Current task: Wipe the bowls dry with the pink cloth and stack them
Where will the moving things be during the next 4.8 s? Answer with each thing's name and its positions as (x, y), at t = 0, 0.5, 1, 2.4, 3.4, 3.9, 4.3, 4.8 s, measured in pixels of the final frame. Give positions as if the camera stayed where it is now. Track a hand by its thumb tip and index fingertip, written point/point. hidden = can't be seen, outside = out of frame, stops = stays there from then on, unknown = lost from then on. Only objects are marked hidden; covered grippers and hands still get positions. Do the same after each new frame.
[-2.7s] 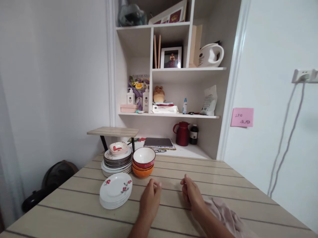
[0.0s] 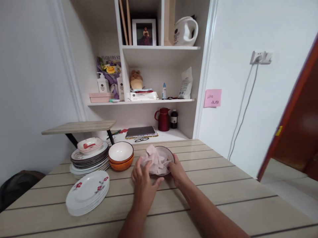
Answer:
red bowl with white interior: (161, 162) (155, 169) (150, 168) (162, 166) (160, 167) (159, 167) (148, 164) (165, 171)
pink cloth: (156, 161) (148, 165) hidden (160, 165) (155, 161) (156, 163) (150, 164) (161, 164)
left hand: (156, 177)/(151, 163) (153, 179)/(162, 169) unknown
right hand: (167, 165)/(167, 154) (162, 170)/(160, 156) (156, 167)/(156, 157) (167, 160)/(162, 155) unknown

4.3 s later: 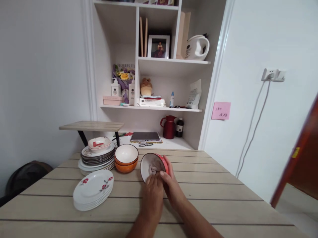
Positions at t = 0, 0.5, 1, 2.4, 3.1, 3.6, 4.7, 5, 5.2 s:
red bowl with white interior: (154, 168) (169, 177) (156, 167) (152, 172) (165, 171) (157, 171) (158, 170) (163, 172) (165, 179)
pink cloth: (155, 169) (166, 170) (156, 168) (155, 170) (164, 172) (159, 168) (159, 171) (165, 174) (164, 174)
left hand: (158, 183)/(164, 175) (164, 182)/(172, 179) (159, 182)/(166, 174) (162, 183)/(165, 173) (162, 183)/(168, 180) (163, 186)/(169, 172) (158, 184)/(166, 177) (167, 191)/(174, 179) (161, 189)/(170, 188)
right hand: (163, 172)/(165, 156) (176, 164)/(171, 161) (163, 172)/(165, 157) (161, 175)/(161, 162) (174, 167)/(170, 158) (165, 169)/(164, 160) (165, 170)/(169, 159) (170, 167)/(167, 163) (170, 170)/(166, 165)

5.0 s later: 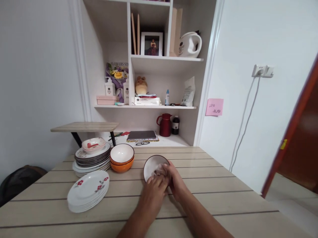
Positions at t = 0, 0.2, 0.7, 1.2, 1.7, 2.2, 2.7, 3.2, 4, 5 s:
red bowl with white interior: (157, 170) (159, 177) (147, 166) (160, 171) (146, 166) (161, 171) (157, 167) (150, 167) (166, 172) (165, 170)
pink cloth: (160, 172) (159, 172) (150, 167) (157, 168) (150, 165) (158, 166) (157, 166) (149, 171) (163, 168) (163, 170)
left hand: (162, 188)/(169, 177) (156, 187)/(165, 185) (153, 178)/(159, 169) (159, 181)/(165, 175) (153, 179)/(157, 168) (159, 180)/(166, 172) (156, 181)/(161, 173) (158, 180)/(160, 170) (161, 182)/(169, 175) (164, 182)/(169, 177)
right hand: (164, 165)/(161, 161) (164, 168)/(160, 163) (155, 174)/(156, 157) (166, 163)/(163, 158) (151, 176)/(155, 157) (168, 163)/(165, 156) (166, 165)/(170, 150) (157, 167)/(160, 154) (171, 162)/(167, 156) (171, 160)/(167, 158)

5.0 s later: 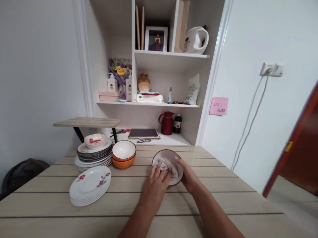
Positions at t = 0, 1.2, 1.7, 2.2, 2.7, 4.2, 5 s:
red bowl with white interior: (167, 167) (163, 166) (157, 168) (159, 169) (162, 169) (159, 161) (158, 169)
pink cloth: (165, 167) (162, 166) (157, 167) (161, 169) (156, 164) (155, 164) (153, 168)
left hand: (166, 179)/(171, 174) (155, 179)/(164, 169) (156, 178)/(159, 166) (163, 177)/(174, 171) (152, 174)/(160, 167) (164, 174)/(170, 166) (156, 181)/(162, 176)
right hand: (174, 157)/(169, 155) (170, 161)/(170, 154) (168, 159)/(166, 152) (170, 158)/(164, 154) (170, 156)/(165, 154) (167, 163)/(169, 149) (173, 162)/(167, 148)

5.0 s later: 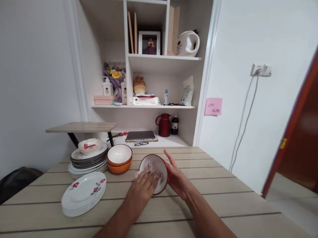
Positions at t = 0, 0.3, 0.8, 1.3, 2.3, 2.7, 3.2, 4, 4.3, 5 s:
red bowl with white interior: (154, 174) (155, 168) (154, 187) (155, 170) (154, 172) (157, 182) (155, 167) (166, 170) (177, 161) (157, 172)
pink cloth: (149, 172) (154, 170) (148, 177) (154, 171) (153, 174) (153, 175) (153, 170) (165, 182) (173, 189) (169, 197)
left hand: (152, 185)/(159, 180) (162, 179)/(165, 169) (149, 194)/(156, 188) (163, 183)/(166, 170) unknown
right hand: (168, 166)/(163, 151) (163, 166)/(164, 153) (158, 178)/(153, 166) (162, 167)/(161, 155) (160, 171)/(163, 154) (165, 178)/(157, 161) (160, 169)/(164, 152) (174, 167)/(174, 153) (183, 161)/(186, 153) (167, 160)/(164, 158)

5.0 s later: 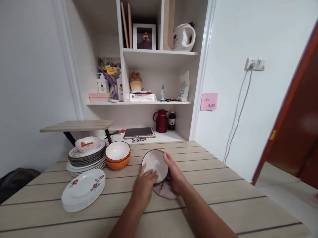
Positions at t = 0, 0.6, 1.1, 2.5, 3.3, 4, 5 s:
red bowl with white interior: (155, 167) (154, 166) (163, 170) (156, 167) (146, 167) (145, 170) (142, 166)
pink cloth: (165, 189) (165, 189) (179, 154) (155, 148) hidden (141, 158) (157, 169)
left hand: (153, 180)/(162, 178) (159, 178)/(161, 177) (166, 184)/(166, 180) (160, 178)/(161, 171) (146, 166)/(146, 159) (142, 167)/(143, 161) (143, 165)/(140, 159)
right hand: (164, 155)/(161, 152) (174, 181)/(171, 169) (182, 157)/(180, 158) (152, 150)/(151, 151) unknown

